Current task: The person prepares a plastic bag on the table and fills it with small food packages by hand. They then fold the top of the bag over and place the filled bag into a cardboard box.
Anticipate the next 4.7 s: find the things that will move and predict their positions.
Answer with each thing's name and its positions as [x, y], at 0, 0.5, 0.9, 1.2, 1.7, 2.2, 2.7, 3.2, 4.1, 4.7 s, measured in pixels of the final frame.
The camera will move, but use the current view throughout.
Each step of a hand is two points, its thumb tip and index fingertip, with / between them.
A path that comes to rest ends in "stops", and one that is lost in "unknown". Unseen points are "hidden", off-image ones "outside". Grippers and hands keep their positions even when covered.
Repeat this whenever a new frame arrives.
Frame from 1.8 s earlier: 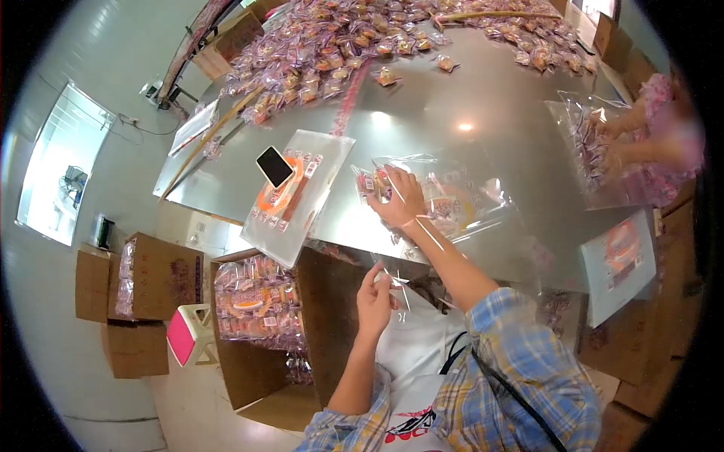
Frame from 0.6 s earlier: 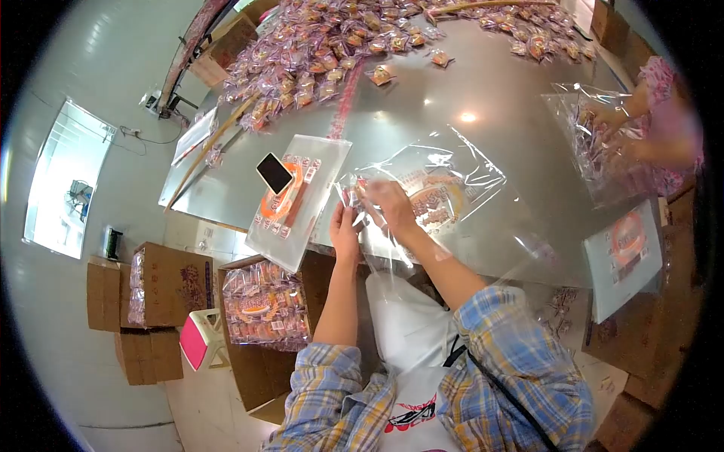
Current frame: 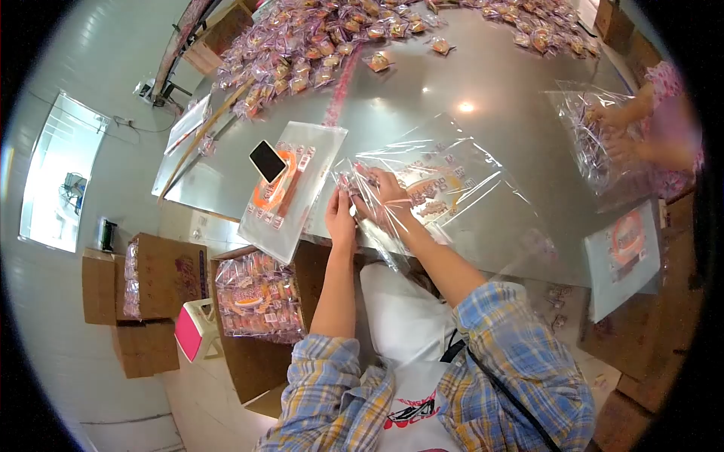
clear printed plastic bag: [432, 194] [420, 197] [429, 194] [427, 190] [427, 191] [428, 190] [427, 191] [419, 194] [414, 195] [440, 184]
small bunch of purple-wrapped cakes: [356, 183] [351, 193] [354, 188] [352, 188] [353, 190] [352, 188] [352, 192] [386, 150] stops
left hand: [342, 190]/[344, 184] [347, 192]/[324, 183] [350, 191]/[323, 179] [337, 191]/[325, 180] [340, 194]/[324, 182] [335, 194]/[324, 190] [320, 199]/[321, 201] [321, 197]/[328, 207] [328, 201]/[330, 211] [335, 195]/[334, 204]
right hand: [357, 198]/[358, 175] [358, 200]/[360, 172] [365, 194]/[370, 176] [359, 205]/[361, 176] [360, 205]/[356, 189] [363, 197]/[369, 168] [367, 199]/[366, 169] [548, 186]/[545, 179] [434, 171]/[429, 140] [454, 131]/[467, 103]

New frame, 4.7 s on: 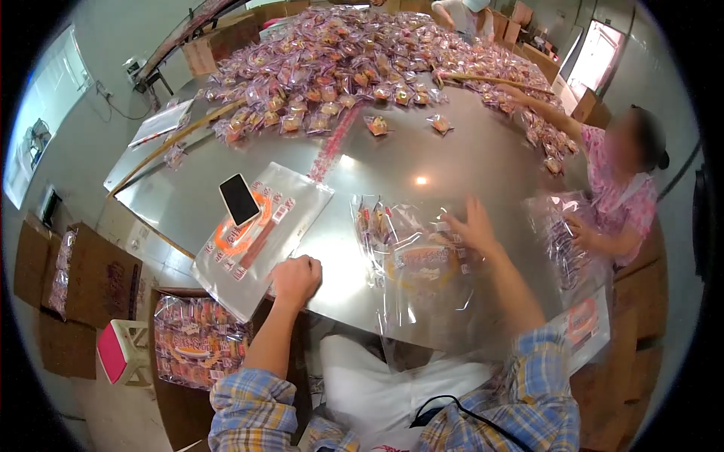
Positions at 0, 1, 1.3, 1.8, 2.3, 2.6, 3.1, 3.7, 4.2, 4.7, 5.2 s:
clear printed plastic bag: [419, 266] [393, 261] stops
handful of purple-wrapped cakes: hidden hidden hidden hidden hidden hidden hidden [366, 136] [347, 139] [529, 194] [531, 376]
right hand: [446, 217]/[463, 192] [313, 101]/[318, 77] [306, 74]/[315, 48] [322, 113]/[322, 89] [352, 86]/[358, 72] [332, 82]/[338, 61] [339, 119]/[343, 102] [368, 144]/[364, 131] [335, 150]/[340, 125] [521, 178]/[521, 171] [544, 355]/[543, 359]

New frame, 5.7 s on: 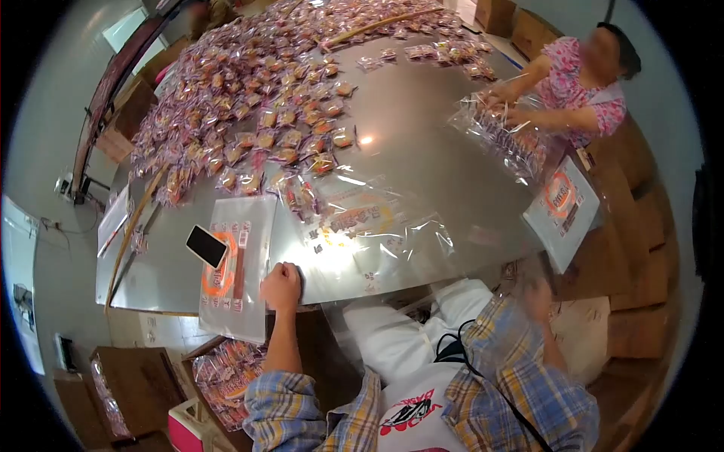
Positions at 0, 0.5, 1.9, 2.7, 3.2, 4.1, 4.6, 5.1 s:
bunch of purple-wrapped cakes: hidden hidden hidden hidden hidden [356, 116] [353, 132] [327, 158]
right hand: [525, 286]/[530, 278] [297, 144]/[328, 124] [287, 134]/[295, 114] [347, 107]/[341, 97] [316, 141]/[330, 111] [346, 91]/[347, 75] [338, 125]/[343, 106] [316, 167]/[314, 143]

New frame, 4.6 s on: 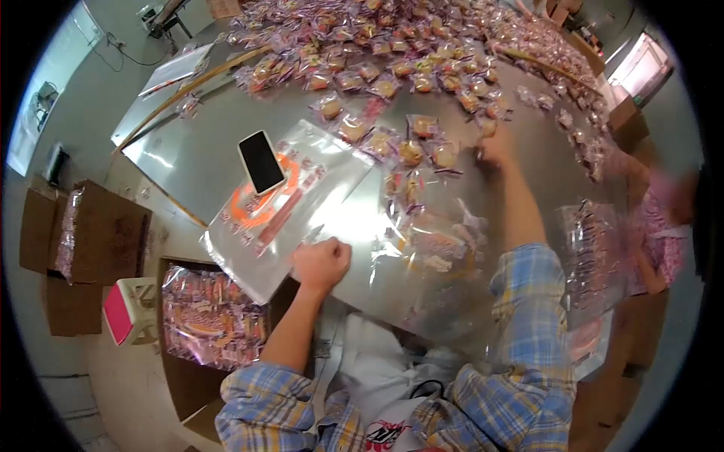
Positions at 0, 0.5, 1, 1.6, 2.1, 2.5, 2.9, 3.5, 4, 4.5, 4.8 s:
bunch of purple-wrapped cakes: [481, 153] [449, 163] [453, 167] [493, 180] [558, 283] [546, 295] [549, 294] [540, 290] stops
bunch of purple-wrapped cakes: hidden hidden hidden hidden [529, 203] [534, 202] [530, 177] [395, 142] [408, 135] [431, 121] [451, 129]
left hand: [340, 244]/[335, 253] [341, 243]/[335, 255] [341, 242]/[335, 253] [342, 243]/[336, 252] [382, 225]/[371, 225] [542, 216]/[535, 176] [526, 184]/[534, 180] [403, 152]/[379, 125] [416, 139]/[414, 114] [439, 122]/[433, 104] [461, 133]/[451, 127]
right hand: [473, 135]/[488, 121] [434, 164]/[445, 138] [443, 171]/[448, 137] [499, 168]/[503, 157] [556, 280]/[557, 277] [542, 290]/[554, 282] [546, 291]/[554, 285] [535, 287]/[552, 281] stops

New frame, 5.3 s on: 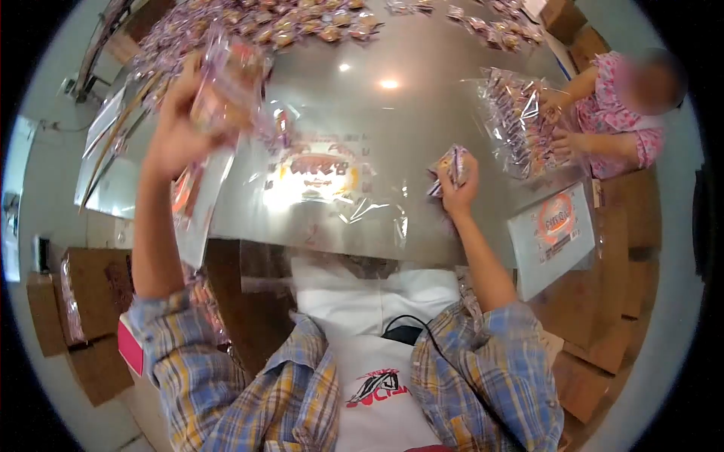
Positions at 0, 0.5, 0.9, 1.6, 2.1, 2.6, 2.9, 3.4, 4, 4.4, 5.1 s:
clear printed plastic bag: [322, 175] [322, 175] [322, 175] [322, 175] [322, 175] [322, 175] [322, 175] [322, 175] [341, 170] stops
bunch of purple-wrapped cakes: [451, 168] [414, 245] [389, 262] [362, 284] [396, 243] [408, 233] [409, 235] [417, 237] [428, 245] [403, 240] [354, 245]
bunch of purple-wrapped cakes: [230, 85] [299, 343] [301, 282] [295, 276] [292, 280] [294, 283] [330, 265] [337, 231] [332, 209] [328, 205] [328, 198]
left hand: [233, 128]/[229, 90] [287, 368]/[301, 338] [281, 284]/[303, 270] [266, 282]/[286, 256] [267, 290]/[285, 265] [265, 297]/[291, 266] [313, 271]/[338, 257] [350, 243]/[345, 230] [347, 220]/[303, 208] [343, 219]/[314, 200] [302, 193]/[319, 194]
right hand: [442, 168]/[460, 156] [403, 281]/[397, 249] [386, 295]/[385, 264] [357, 313]/[347, 282] [403, 250]/[384, 236] [421, 234]/[395, 219] [429, 235]/[398, 218] [444, 243]/[409, 221] [458, 252]/[423, 233] [417, 242]/[392, 229] [352, 275]/[344, 256]

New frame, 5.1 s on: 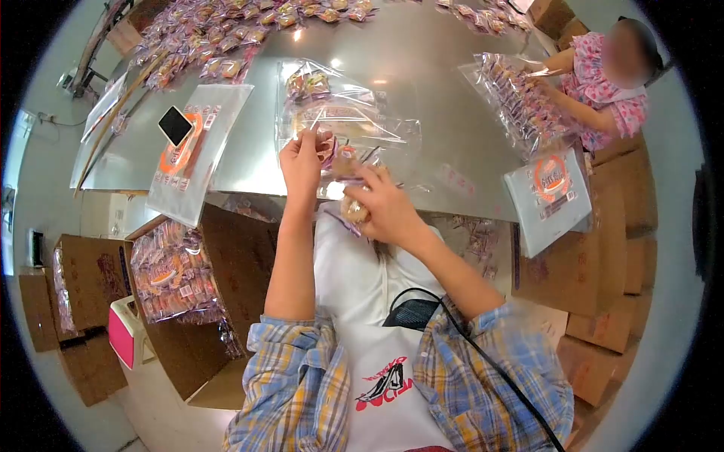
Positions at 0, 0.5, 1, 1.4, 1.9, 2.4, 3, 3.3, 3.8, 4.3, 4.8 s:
clear printed plastic bag: [345, 127] [338, 120] [330, 106] [335, 115] [356, 130] [356, 130] [356, 130] [356, 130] [356, 130] [346, 126] [373, 128]
bunch of purple-wrapped cakes: [356, 198] [346, 141] [345, 111] [340, 118] [362, 112] stops
bunch of purple-wrapped cakes: [330, 153] hidden hidden hidden hidden [305, 113] [305, 113] [305, 113] [305, 113] hidden hidden
blue plastic stool: hidden hidden hidden [351, 249] [366, 266] hidden hidden hidden [357, 282] [377, 272] [377, 272]
left hand: [310, 126]/[325, 131] [331, 204]/[327, 179] [326, 209]/[330, 195] [335, 252]/[333, 236] [352, 255]/[347, 247] [378, 254]/[373, 246] [398, 252]/[393, 243] [397, 253]/[391, 243] [392, 251]/[386, 237] [376, 185]/[361, 148] [368, 143]/[333, 122]
right hand: [357, 216]/[349, 194] [349, 172]/[335, 133] [327, 108]/[334, 71] [323, 118]/[332, 70] [410, 204]/[413, 162] [410, 212]/[412, 161] [415, 211]/[412, 161] [411, 226]/[408, 177] [417, 192]/[423, 165] [415, 142]/[418, 139] [462, 167]/[466, 164]

